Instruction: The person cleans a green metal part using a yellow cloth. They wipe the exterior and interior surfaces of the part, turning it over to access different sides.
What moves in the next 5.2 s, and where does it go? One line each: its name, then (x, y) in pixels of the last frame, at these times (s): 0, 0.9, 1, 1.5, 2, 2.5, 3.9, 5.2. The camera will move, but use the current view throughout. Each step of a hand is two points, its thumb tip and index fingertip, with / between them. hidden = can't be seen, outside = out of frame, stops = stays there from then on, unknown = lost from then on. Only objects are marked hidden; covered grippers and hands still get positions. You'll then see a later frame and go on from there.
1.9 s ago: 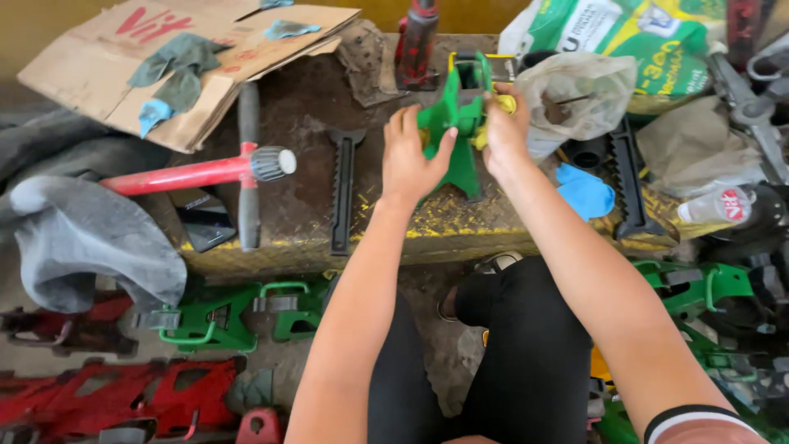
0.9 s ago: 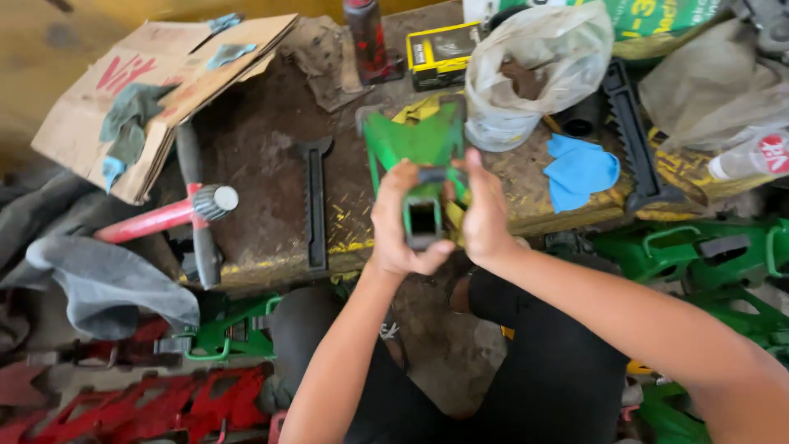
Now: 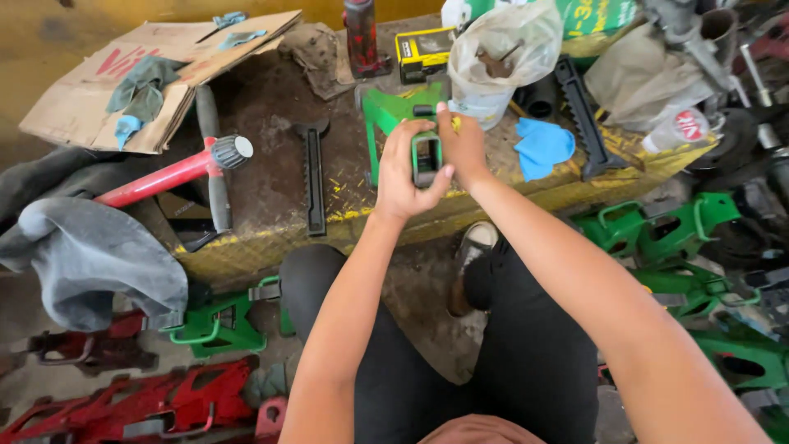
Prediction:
green metal jack stand base: (409, 136) (405, 134) (402, 131) (402, 124) (399, 124) (399, 128) (395, 148) (392, 148)
yellow cloth: (455, 126) (423, 100) (414, 97) (392, 111) (399, 114) (415, 83) (425, 112) (384, 119)
left hand: (452, 170)/(429, 127) (442, 204)/(429, 163) (442, 204)/(427, 165) (439, 198)/(423, 147) (439, 199)/(425, 152) (436, 205)/(429, 161) (441, 231)/(437, 203) (440, 211)/(432, 175)
right hand: (441, 105)/(439, 126) (422, 101)/(419, 89) (420, 97)/(412, 84) (413, 156)/(388, 135) (416, 132)/(394, 128) (430, 86)/(419, 77) (439, 125)/(443, 95) (399, 143)/(379, 135)

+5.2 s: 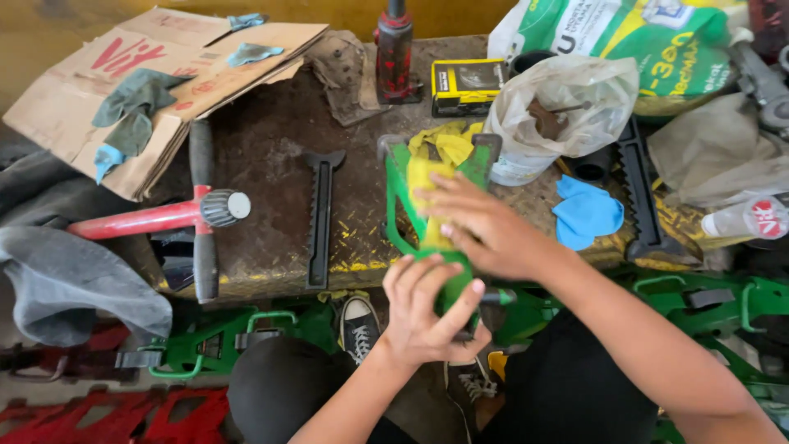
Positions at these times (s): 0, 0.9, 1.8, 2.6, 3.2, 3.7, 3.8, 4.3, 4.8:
green metal jack stand base: (434, 234) (462, 188) (464, 189) (477, 196) (477, 202) (472, 196) (472, 203) (472, 198) (466, 196)
yellow cloth: (429, 195) (485, 258) (489, 216) (488, 205) (496, 181) (494, 164) (464, 189) (461, 204) (490, 214)
left hand: (483, 318)/(483, 289) (494, 270)/(485, 211) (491, 265)/(481, 194) (490, 258)/(477, 200) (490, 279)/(487, 228) (493, 282)/(493, 237) (494, 281)/(491, 236) (494, 281)/(492, 230) (489, 276)/(486, 223)
right hand: (443, 228)/(420, 212) (516, 218)/(486, 243) (503, 216)/(492, 199) (463, 251)/(485, 197) (495, 190)/(504, 164) (497, 188)/(502, 149) (480, 212)/(459, 191) (485, 203)/(456, 199) (540, 235)/(471, 148)

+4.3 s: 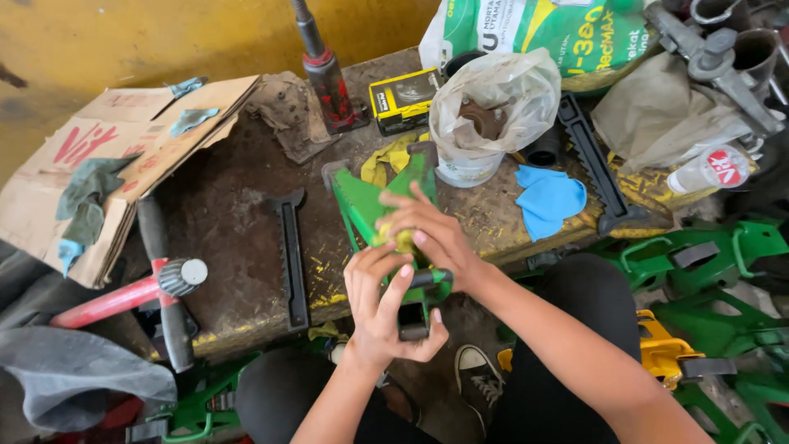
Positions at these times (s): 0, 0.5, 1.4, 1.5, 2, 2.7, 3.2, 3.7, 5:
yellow cloth: (394, 237) (397, 253) (393, 272) (391, 274) (390, 250) (334, 177) (367, 234) (379, 233) (346, 242)
left hand: (437, 307)/(408, 265) (431, 302)/(404, 258) (430, 307)/(379, 264) (428, 310)/(377, 272) (390, 324)/(390, 240) (322, 189)/(315, 176) (358, 244)/(356, 234) (357, 243)/(352, 228) (338, 252)/(334, 237)
right hand: (415, 232)/(391, 232) (434, 269)/(375, 191) (395, 235)/(395, 234) (396, 230)/(399, 233) (399, 212)/(392, 218) (397, 212)/(389, 218) (397, 212)/(390, 217) (396, 202)/(391, 207) (392, 204)/(388, 210)

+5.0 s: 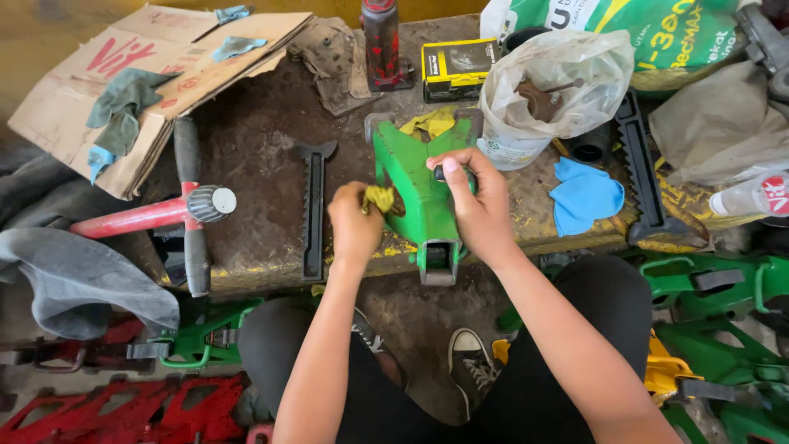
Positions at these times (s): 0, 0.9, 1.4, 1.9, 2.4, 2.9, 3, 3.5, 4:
green metal jack stand base: (428, 191) (422, 194) (427, 197) (425, 190) (426, 180) (426, 177) (426, 167) (429, 164) (428, 171)
yellow cloth: (378, 199) (366, 156) (373, 180) (361, 109) (364, 105) (418, 160) (423, 180) (427, 200) (429, 224)
left hand: (368, 207)/(368, 191) (359, 148)/(382, 146) (364, 169)/(385, 183) (339, 103)/(355, 105) (371, 96)/(368, 107) (420, 152)/(418, 145) (435, 189)/(436, 179) (453, 267)/(451, 239) (446, 248)/(421, 244)
right hand: (447, 162)/(438, 169) (441, 178)/(434, 182) (442, 176)/(434, 179) (441, 179)/(437, 182) (440, 166)/(435, 173) (445, 148)/(433, 154) (445, 140)/(433, 149) (451, 135)/(437, 145) (449, 135)/(437, 146)

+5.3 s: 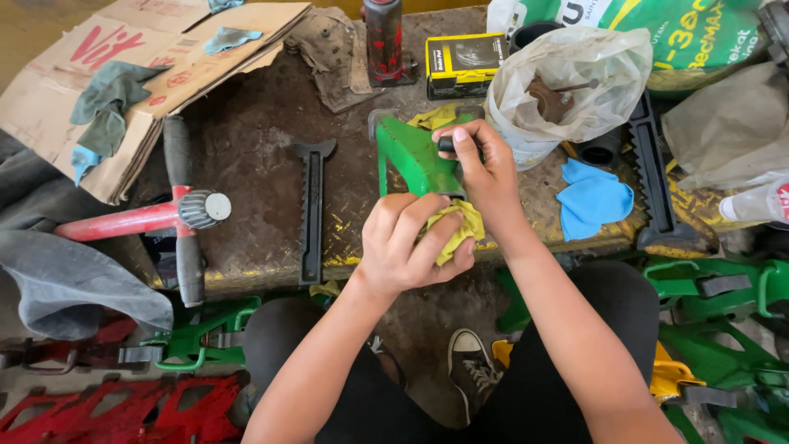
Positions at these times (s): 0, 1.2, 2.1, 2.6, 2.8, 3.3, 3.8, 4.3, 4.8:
green metal jack stand base: (428, 175) (426, 185) (437, 184) (433, 187) (431, 192) stops
yellow cloth: (454, 227) (456, 267) (416, 225) (412, 211) (421, 177) (432, 159) (443, 154) (449, 145) (442, 156)
left hand: (470, 231)/(456, 218) (476, 262)/(454, 259) (431, 220)/(421, 185) (410, 199)/(423, 191) (389, 142)/(416, 157) (386, 144)/(436, 117) (429, 144)/(447, 133) (441, 146)/(451, 136) (441, 149)/(450, 140)
right hand: (457, 132)/(444, 140) (459, 143)/(446, 147) (453, 152)/(454, 149) (463, 161)/(457, 156) (465, 202)/(447, 153) (470, 200)/(427, 163) (452, 166)/(444, 159) (454, 158)/(471, 112) (454, 162)/(455, 150)

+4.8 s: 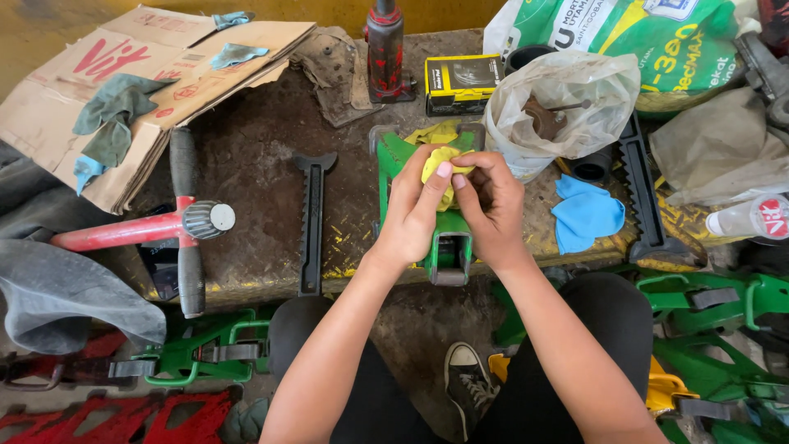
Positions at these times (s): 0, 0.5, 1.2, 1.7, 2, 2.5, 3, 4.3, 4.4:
yellow cloth: (445, 170) (444, 171) (444, 172) (444, 174) (446, 173) (450, 172) (478, 171) (447, 165) (450, 164)
left hand: (446, 164)/(453, 155) (446, 166)/(453, 155) (447, 169)/(452, 155) (451, 170)/(451, 156) (453, 174)/(452, 158) (460, 179)/(455, 161) (456, 191)/(453, 158) (468, 257)/(469, 205) (471, 256)/(471, 205)
right hand: (457, 176)/(457, 165) (458, 178)/(459, 166) (459, 179)/(460, 167) (460, 180)/(461, 168) (461, 183)/(462, 169) (464, 182)/(466, 168) (500, 172)/(492, 154) (472, 161)/(466, 183) (470, 162)/(466, 181)

